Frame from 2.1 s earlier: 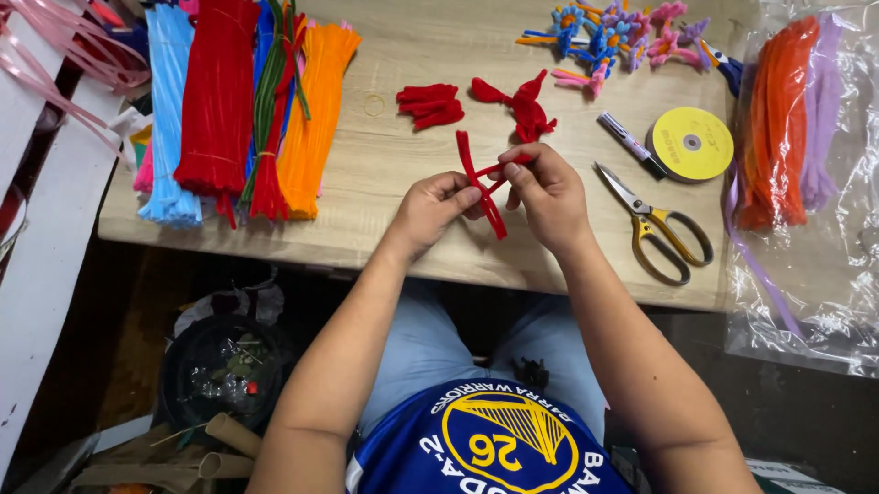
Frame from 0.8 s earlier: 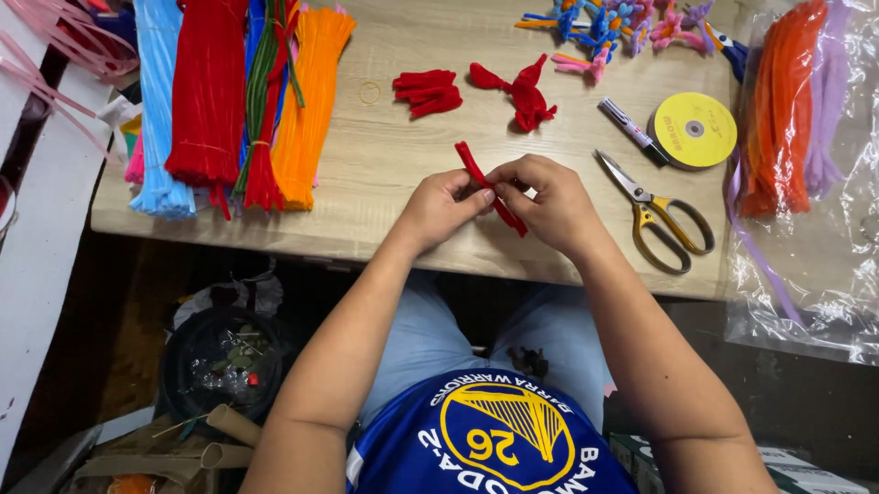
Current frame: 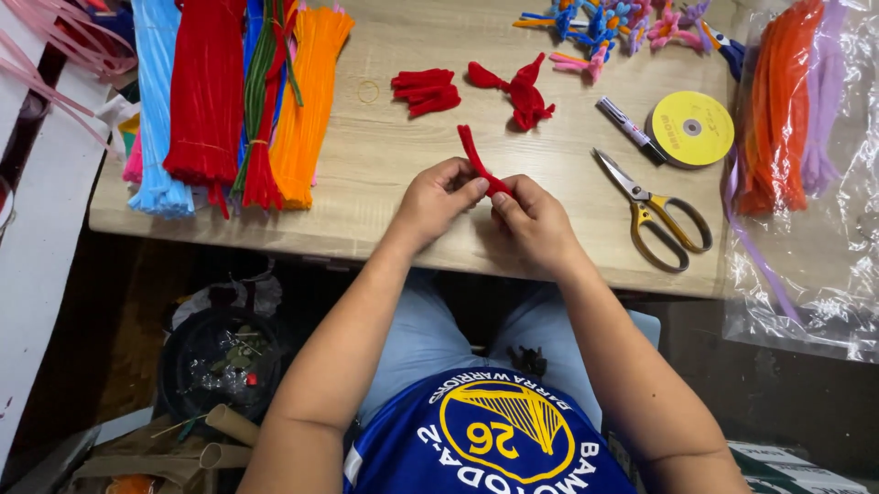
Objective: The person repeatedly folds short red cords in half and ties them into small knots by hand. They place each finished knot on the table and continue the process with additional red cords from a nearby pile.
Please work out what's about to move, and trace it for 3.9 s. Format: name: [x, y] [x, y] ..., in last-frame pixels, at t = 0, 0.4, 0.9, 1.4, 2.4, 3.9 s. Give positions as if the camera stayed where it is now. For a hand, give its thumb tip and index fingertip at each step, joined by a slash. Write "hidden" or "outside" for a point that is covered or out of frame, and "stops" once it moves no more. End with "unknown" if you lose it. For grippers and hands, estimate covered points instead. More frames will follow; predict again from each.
red pipe cleaner bunch: [489, 181] [476, 188] [489, 189] [494, 191] [490, 195] [493, 201]
left hand: [487, 182]/[485, 179] [475, 183]/[474, 173] [493, 197]/[490, 192] [493, 192]/[490, 187] [482, 202]/[478, 198] [494, 209]/[490, 196]
right hand: [498, 198]/[489, 195] [493, 201]/[480, 217] [498, 204]/[485, 220] [501, 203]/[485, 217] [488, 208]/[490, 205] [505, 205]/[500, 210]

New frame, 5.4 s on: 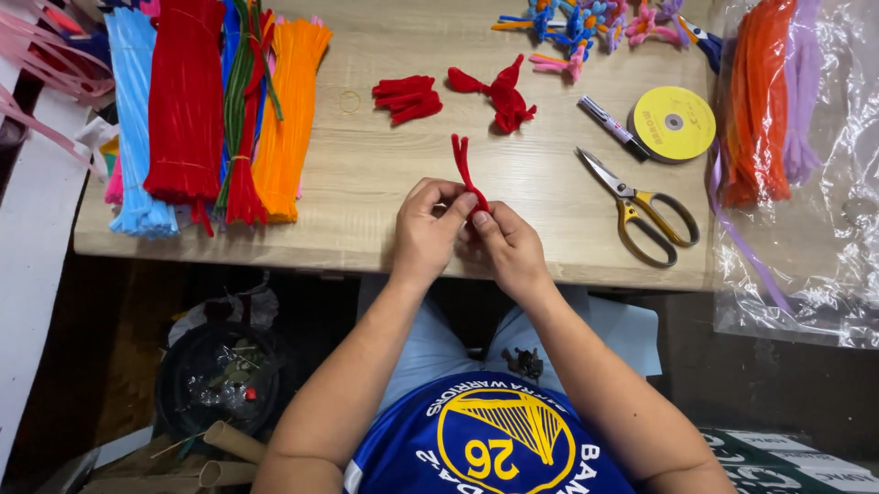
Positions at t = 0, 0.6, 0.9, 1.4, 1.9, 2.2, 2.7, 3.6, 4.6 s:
red pipe cleaner bunch: [475, 196] [470, 198] [472, 200] [482, 216] [502, 222] [502, 225] [503, 243] [505, 234] [502, 231]
left hand: [473, 194]/[467, 192] [471, 193]/[477, 189] [474, 198]/[479, 194] [478, 225]/[479, 223] [503, 233]/[503, 229] [505, 234]/[504, 231] [500, 245]/[501, 246] [495, 241]/[496, 244] [495, 244]/[480, 213]
right hand: [471, 215]/[457, 223] [474, 220]/[464, 238] [474, 223]/[467, 234] [494, 211]/[490, 195] [505, 220]/[518, 230] [500, 228]/[511, 216] [512, 238]/[505, 232] [526, 231]/[520, 211] [514, 239]/[521, 234]

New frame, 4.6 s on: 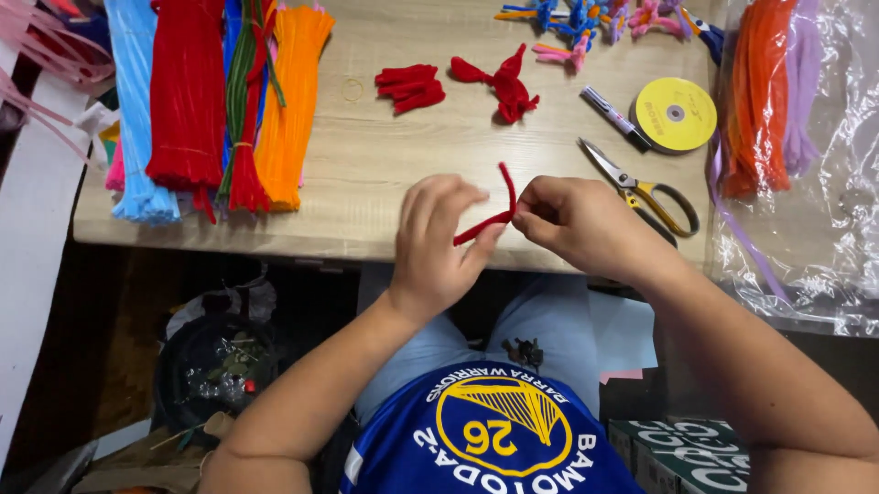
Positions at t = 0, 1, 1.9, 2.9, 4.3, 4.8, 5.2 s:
red pipe cleaner bunch: [507, 214] [503, 217] [501, 207] [497, 204] [488, 233] [484, 228] [482, 227]
left hand: [501, 227]/[486, 195] [495, 204]/[497, 198] [497, 194]/[496, 190] [490, 199]/[483, 193] [505, 200]/[545, 201] [506, 197]/[542, 188] [496, 191]/[533, 192]
right hand: [518, 223]/[525, 219] [519, 206]/[512, 204] [499, 221]/[487, 218] [505, 211]/[487, 225] [491, 244]/[481, 266] [486, 234]/[489, 227] [486, 240]/[489, 240]

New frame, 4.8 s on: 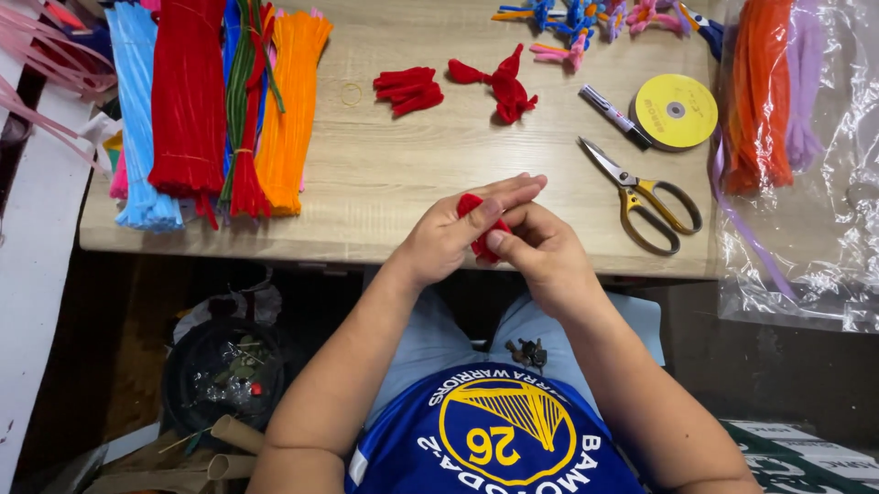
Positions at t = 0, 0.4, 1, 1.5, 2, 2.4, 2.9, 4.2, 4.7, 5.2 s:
red pipe cleaner bunch: [482, 229] [480, 228] [476, 231] [477, 224] [481, 223] [474, 222] [483, 208] [470, 190] stops
left hand: [503, 198]/[539, 188] [493, 192]/[531, 192] [501, 199]/[538, 198] [507, 208]/[543, 208] [474, 192]/[522, 170] [489, 199]/[527, 209] [429, 225]/[503, 214] [443, 215]/[497, 183] [448, 217]/[484, 171] [452, 218]/[487, 172]
right hand: [485, 235]/[488, 228] [485, 241]/[488, 241] [495, 232]/[480, 241] [477, 242]/[468, 261] [480, 242]/[471, 263] [473, 244]/[465, 267] [490, 231]/[482, 250] [480, 219]/[470, 227] [479, 212]/[495, 184] [486, 209]/[496, 192]

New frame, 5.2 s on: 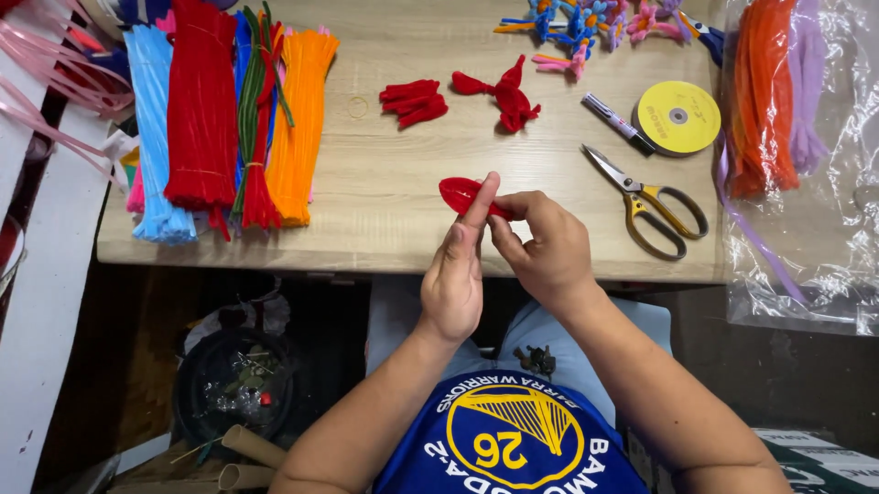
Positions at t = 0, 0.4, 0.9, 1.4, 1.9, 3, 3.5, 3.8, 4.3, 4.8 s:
red pipe cleaner bunch: [470, 198] [470, 197] [467, 196] [466, 195] [465, 194] [471, 213] [487, 227] [491, 232] [491, 226] [499, 244]
left hand: [459, 227]/[492, 182] [463, 231]/[491, 182] [457, 228]/[492, 182] [455, 223]/[487, 178] [460, 226]/[484, 179] [456, 203]/[447, 165] [478, 227]/[481, 250] [475, 232]/[482, 258] [475, 227]/[483, 252] [493, 240]/[488, 259]
right hand: [492, 217]/[502, 201] [493, 216]/[500, 203] [480, 219]/[482, 204] [480, 227]/[494, 191] [483, 216]/[495, 198] [495, 212]/[495, 207] [495, 228]/[493, 222] [511, 233]/[510, 221] [506, 224]/[505, 214] [500, 240]/[514, 234]

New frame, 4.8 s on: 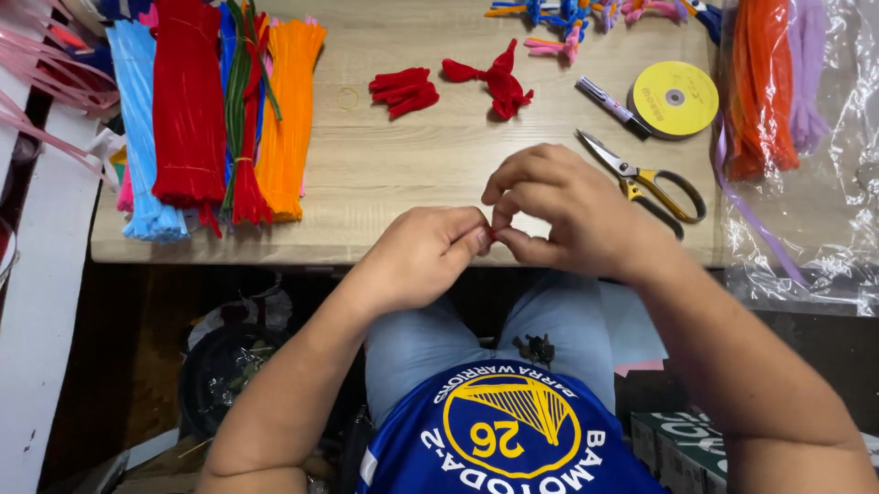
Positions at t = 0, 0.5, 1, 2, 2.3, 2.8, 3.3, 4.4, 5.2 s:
red pipe cleaner bunch: [490, 233] [491, 204] [496, 190] [492, 203] [497, 211] [502, 220] [506, 228] hidden [506, 266]
left hand: [484, 230]/[481, 248] [477, 203]/[478, 238] [485, 192]/[485, 206] [480, 201]/[488, 230] [487, 207]/[496, 229] [505, 239]/[501, 248] [499, 222]/[499, 249] [509, 283]/[515, 274] [503, 268]/[489, 269]
right hand: [491, 229]/[505, 222] [497, 208]/[492, 207] [495, 198]/[496, 199] [491, 199]/[501, 201] [500, 203]/[501, 203] [517, 241]/[517, 252] [511, 228]/[510, 217] [525, 278]/[523, 308] [510, 270]/[526, 280]

